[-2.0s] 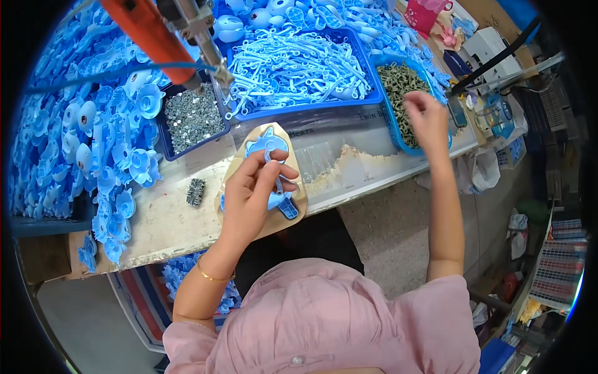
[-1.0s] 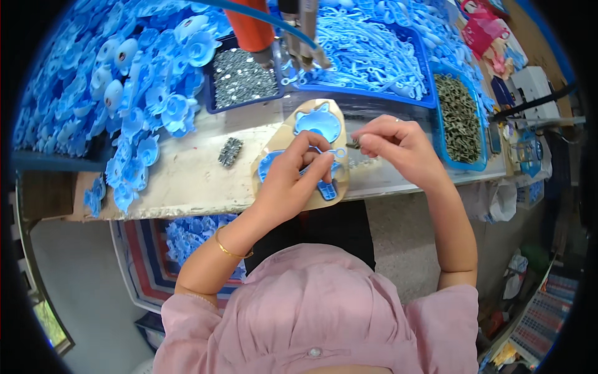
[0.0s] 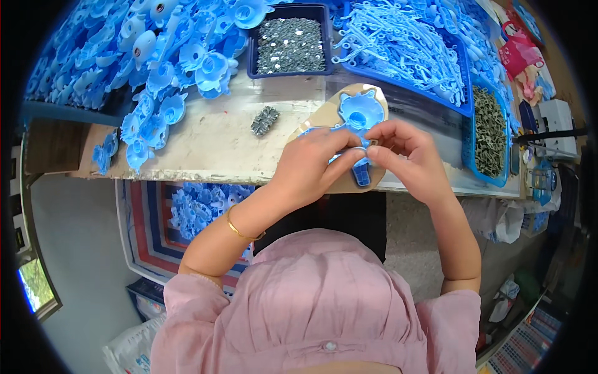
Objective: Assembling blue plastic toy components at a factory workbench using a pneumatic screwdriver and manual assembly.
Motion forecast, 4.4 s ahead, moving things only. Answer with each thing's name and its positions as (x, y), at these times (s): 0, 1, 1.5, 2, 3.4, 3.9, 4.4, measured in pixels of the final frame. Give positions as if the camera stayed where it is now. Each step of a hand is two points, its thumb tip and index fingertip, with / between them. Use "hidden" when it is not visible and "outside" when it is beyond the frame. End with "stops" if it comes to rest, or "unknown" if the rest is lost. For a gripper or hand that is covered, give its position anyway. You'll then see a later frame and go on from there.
orange electric screwdriver: outside outside outside outside (381, 39) (363, 49) (361, 43)
thin blue plastic link rod: (351, 150) (339, 152) (339, 152) (339, 152) hidden hidden hidden
small metal spring: (368, 145) (356, 153) (355, 152) (355, 152) hidden hidden hidden
left hand: (360, 162)/(352, 146) (321, 154)/(318, 145) (325, 129)/(318, 121) (305, 65)/(301, 51) (328, 159)/(318, 115) (326, 165)/(315, 121) (327, 164)/(315, 120)
right hand: (371, 155)/(366, 141) (362, 156)/(357, 146) (333, 34)/(349, 8) outside (310, 90)/(308, 55) (302, 94)/(304, 69) (305, 90)/(303, 62)

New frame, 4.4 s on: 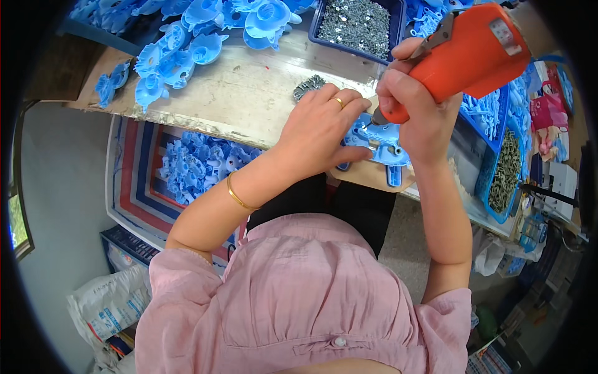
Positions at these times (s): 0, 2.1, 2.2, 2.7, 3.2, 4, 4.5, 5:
black pneumatic screwdriver with blue hose: hidden (499, 124) (498, 122) (462, 18) stops
blue toy leg piece: hidden hidden hidden hidden hidden (422, 162) (351, 140) (350, 148)
blue toy leg piece: hidden hidden hidden hidden hidden hidden (444, 128) (396, 164)
left hand: (362, 154)/(366, 106) (384, 170)/(387, 157) (382, 169)/(384, 156) (345, 184)/(352, 167) (279, 192)/(289, 143) (392, 174)/(413, 157) (332, 175)/(349, 152) (307, 86)/(300, 64)

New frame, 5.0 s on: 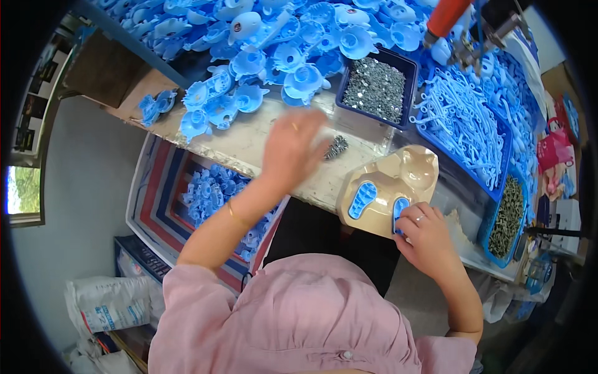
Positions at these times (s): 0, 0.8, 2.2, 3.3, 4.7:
thin blue plastic link rod: hidden hidden hidden (416, 191) (412, 204)
left hand: (329, 143)/(324, 124) (334, 168)/(334, 141) (359, 211)/(380, 175) (417, 175)/(420, 173) (407, 206)/(410, 208)
right hand: (402, 236)/(403, 229) (395, 217)/(411, 189) (471, 171)/(474, 163) (498, 222)/(505, 215) (497, 199)/(491, 193)

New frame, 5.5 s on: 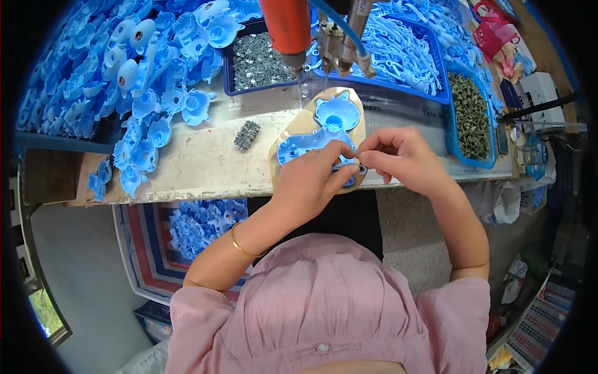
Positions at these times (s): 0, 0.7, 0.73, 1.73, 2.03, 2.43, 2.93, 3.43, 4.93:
orange electric screwdriver: (287, 26) (287, 26) (287, 26) (287, 26) outside outside outside outside (315, 58)
thin blue plastic link rod: (348, 163) (317, 152) (317, 152) (320, 152) (320, 152) (318, 154) (318, 154) (318, 154) hidden
small metal spring: (361, 163) (338, 149) (339, 149) (339, 152) (338, 152) (337, 152) (337, 152) (337, 152) hidden
left hand: (352, 173)/(343, 163) (304, 163)/(298, 134) (303, 162)/(297, 135) (303, 158)/(299, 151) (305, 158)/(300, 151) (274, 91)/(267, 84) (276, 73)/(266, 71) (286, 75)/(273, 72) (311, 173)/(293, 126)
right hand: (363, 157)/(362, 157) (340, 147)/(341, 137) (340, 148)/(340, 137) (342, 150)/(339, 140) (344, 146)/(339, 137) outside outside (289, 11)/outside (272, 102)/(272, 84)

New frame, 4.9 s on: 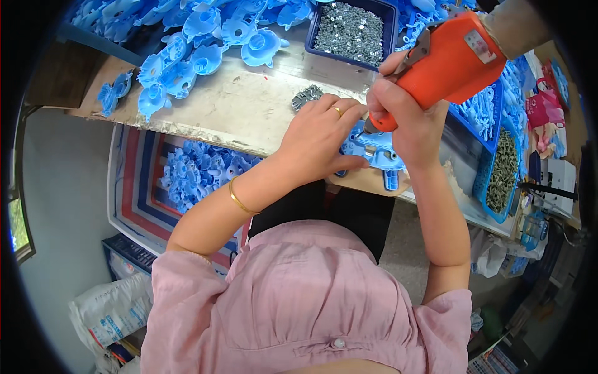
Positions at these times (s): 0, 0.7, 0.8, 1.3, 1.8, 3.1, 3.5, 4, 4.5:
orange electric screwdriver: (444, 67) outside stops
black pneumatic screwdriver with blue hose: (451, 46) (451, 46) (451, 46) (509, 77) (498, 120) (427, 3) stops
blue toy leg piece: hidden hidden hidden hidden hidden hidden (440, 164) (382, 173) (391, 177)
left hand: (358, 163)/(363, 111) (359, 164)/(361, 109) (362, 166)/(368, 115) (379, 173)/(388, 148) (382, 172)/(382, 155) (314, 197)/(325, 162) (416, 173)/(446, 153) (369, 189)/(389, 171) (362, 110)/(373, 85)
right hand: (380, 81)/(385, 63) (497, 73)/(485, 48) unknown

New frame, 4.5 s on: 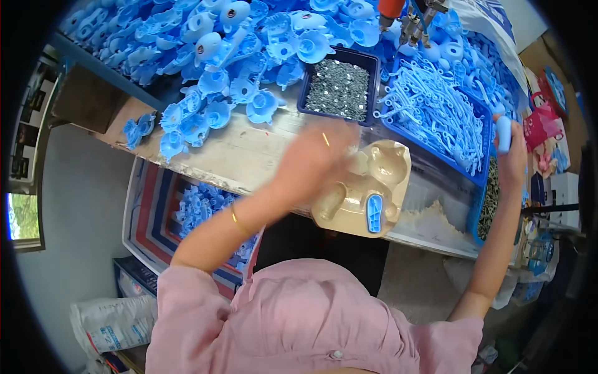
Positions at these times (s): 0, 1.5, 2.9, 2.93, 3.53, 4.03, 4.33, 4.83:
thin blue plastic link rod: hidden hidden (453, 143) (454, 141) (412, 187) (401, 197) (397, 199) (395, 201)
small metal spring: hidden hidden hidden hidden hidden (496, 185) (497, 184) (412, 197)
blue toy leg piece: (504, 135) hidden (329, 212) (329, 212) hidden hidden hidden hidden
left hand: (346, 160)/(353, 137) (347, 211)/(357, 163) (327, 208)/(340, 168) (330, 208)/(344, 169) (386, 194)/(410, 174) (396, 203)/(400, 194) (393, 203)/(391, 200) (401, 205)/(389, 197)
right hand: (513, 124)/(501, 117) (391, 212)/(392, 196) (443, 149)/(447, 141) (449, 144)/(455, 136) (417, 197)/(422, 192) (495, 185)/(500, 186) (501, 189)/(498, 187) (415, 191)/(412, 192)

